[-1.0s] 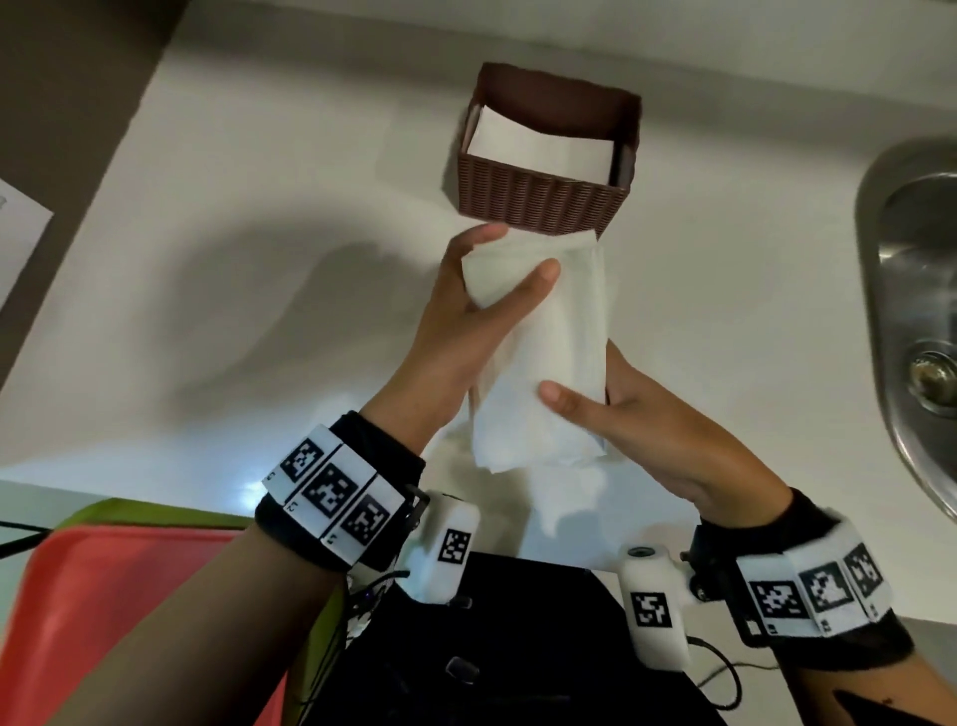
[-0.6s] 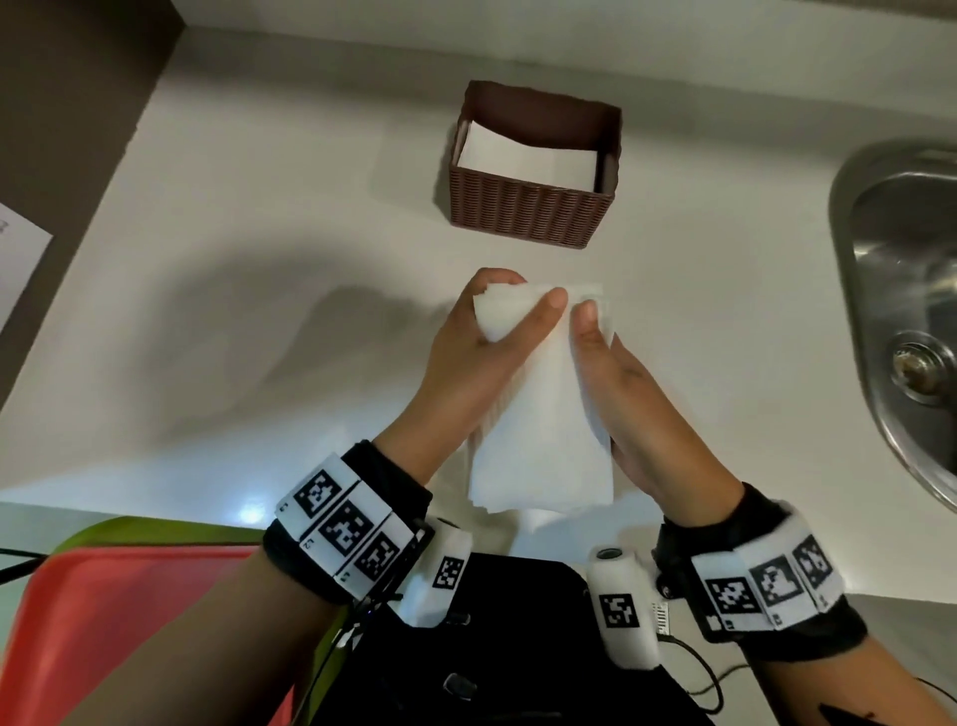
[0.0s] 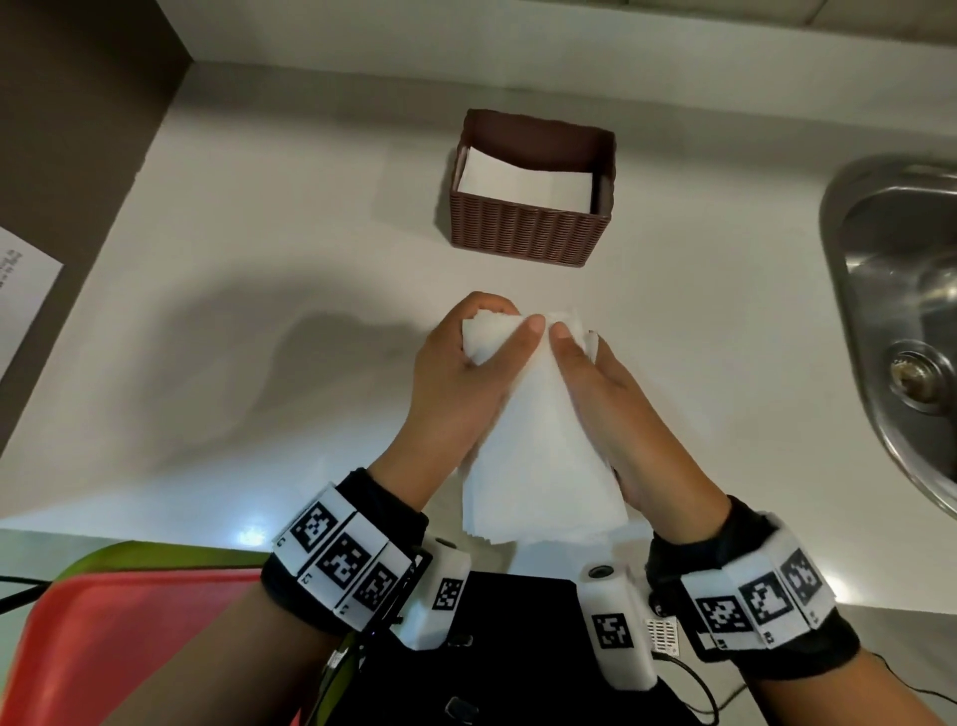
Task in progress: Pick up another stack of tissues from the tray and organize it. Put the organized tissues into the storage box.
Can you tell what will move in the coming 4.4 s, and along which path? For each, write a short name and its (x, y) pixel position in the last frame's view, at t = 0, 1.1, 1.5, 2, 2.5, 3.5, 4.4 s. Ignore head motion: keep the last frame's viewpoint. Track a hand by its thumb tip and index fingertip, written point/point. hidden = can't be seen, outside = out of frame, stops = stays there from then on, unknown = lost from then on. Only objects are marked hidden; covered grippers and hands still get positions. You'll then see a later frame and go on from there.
stack of white tissues: (538, 430) (521, 362) (518, 362) (541, 281) (542, 139) (525, 162) (528, 168)
left hand: (538, 314)/(522, 318) (472, 307)/(473, 288) (459, 310)/(460, 310) (467, 219)/(466, 241) (498, 117)/(501, 106) (502, 193)/(489, 211) (498, 217)/(484, 198)
right hand: (558, 320)/(534, 327) (583, 308)/(573, 293) (589, 302)/(584, 302) (585, 251)/(596, 233) (596, 121)/(614, 89) (594, 189)/(572, 140) (539, 231)/(567, 208)

